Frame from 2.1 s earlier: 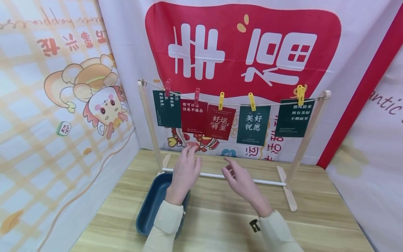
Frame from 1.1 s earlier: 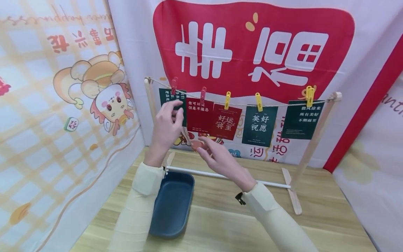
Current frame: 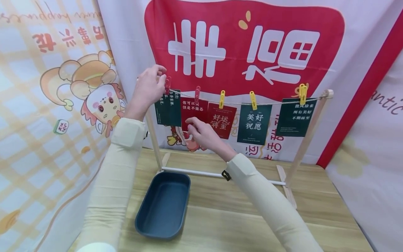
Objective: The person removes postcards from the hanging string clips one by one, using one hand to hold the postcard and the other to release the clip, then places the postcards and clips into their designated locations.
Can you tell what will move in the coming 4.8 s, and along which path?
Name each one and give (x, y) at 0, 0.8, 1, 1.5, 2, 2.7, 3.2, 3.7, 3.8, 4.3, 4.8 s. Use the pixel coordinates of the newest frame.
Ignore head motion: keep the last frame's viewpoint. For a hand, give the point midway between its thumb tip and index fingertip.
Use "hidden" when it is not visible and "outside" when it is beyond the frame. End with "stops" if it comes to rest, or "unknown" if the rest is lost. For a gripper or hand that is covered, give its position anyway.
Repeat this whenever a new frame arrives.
dark green postcard: (168, 109) (168, 109) (168, 109) (168, 112) (167, 112) (169, 111) (167, 112) (166, 115) (166, 116) (170, 120) (175, 126)
red clothespin: (167, 85) (168, 89) (168, 90) (168, 90) (168, 89) (168, 87) (168, 86) (167, 84) (167, 83) (168, 81) (171, 77)
left hand: (164, 73) (168, 78) (169, 78) (170, 79) (169, 79) (170, 79) (168, 77) (167, 73) (167, 72) (171, 71) (169, 76)
right hand: (183, 126) (179, 120) (179, 119) (174, 119) (173, 120) (174, 119) (172, 122) (171, 125) (171, 126) (176, 129) (179, 135)

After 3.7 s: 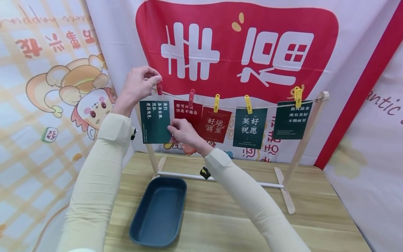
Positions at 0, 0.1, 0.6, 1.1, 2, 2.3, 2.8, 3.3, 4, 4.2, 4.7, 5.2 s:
dark green postcard: (156, 122) (155, 123) (160, 126) (165, 132) (179, 145) (188, 153) (206, 165) (225, 177) (242, 191) (245, 195) (256, 201) (263, 210)
red clothespin: (159, 87) (159, 87) (160, 85) (162, 81) (159, 99) (160, 105) (159, 116) (156, 134) (165, 162) (166, 169) (169, 180) (169, 193)
left hand: (159, 76) (159, 76) (163, 74) (161, 79) (154, 99) (155, 105) (153, 118) (152, 138) (159, 164) (160, 170) (164, 181) (163, 196)
right hand: (165, 129) (165, 130) (170, 134) (173, 139) (188, 154) (196, 162) (212, 174) (232, 182) (248, 196) (251, 199) (261, 205) (269, 213)

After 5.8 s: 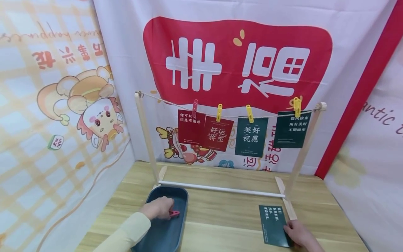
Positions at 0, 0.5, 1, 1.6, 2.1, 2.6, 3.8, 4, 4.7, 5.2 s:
left hand: (166, 214) (163, 211) (163, 208) (169, 197) (173, 183) (178, 177) (178, 161) (180, 155) (184, 134) (183, 117)
right hand: (281, 229) (287, 231) (287, 232) (286, 232) (284, 210) (272, 195) (256, 184) (252, 181) (239, 170) (227, 164)

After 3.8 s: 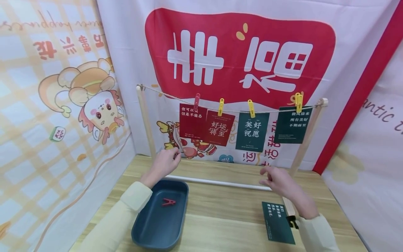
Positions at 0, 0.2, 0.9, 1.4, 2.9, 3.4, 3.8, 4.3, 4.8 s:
left hand: (179, 155) (181, 149) (185, 129) (185, 112) (199, 98) stops
right hand: (256, 179) (252, 176) (240, 165) (228, 158) (205, 136) (201, 132) stops

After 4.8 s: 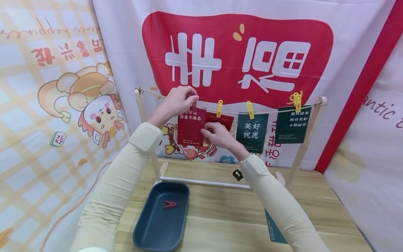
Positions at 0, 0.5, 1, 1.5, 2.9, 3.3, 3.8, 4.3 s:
red postcard with white text: (191, 127) (190, 126) (192, 128) (197, 134) (207, 152) (212, 161) (222, 171) (239, 183)
red clothespin: (194, 105) (195, 100) (197, 97) (190, 99) (186, 128) (185, 138) (182, 148) (174, 164)
left hand: (195, 99) (196, 93) (197, 90) (192, 90) (181, 129) (180, 140) (177, 150) (170, 164)
right hand: (197, 133) (197, 134) (199, 134) (204, 141) (216, 162) (221, 169) (230, 176) (244, 184)

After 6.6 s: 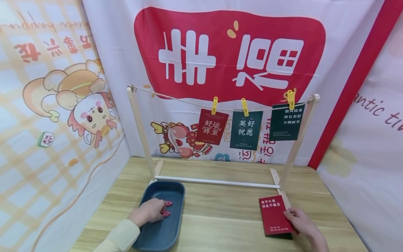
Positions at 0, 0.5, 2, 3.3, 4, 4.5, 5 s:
left hand: (160, 214) (160, 214) (166, 193) (179, 158) (197, 134) (206, 115) (215, 102)
right hand: (281, 214) (281, 218) (273, 203) (255, 170) (240, 153) (230, 148) (218, 145)

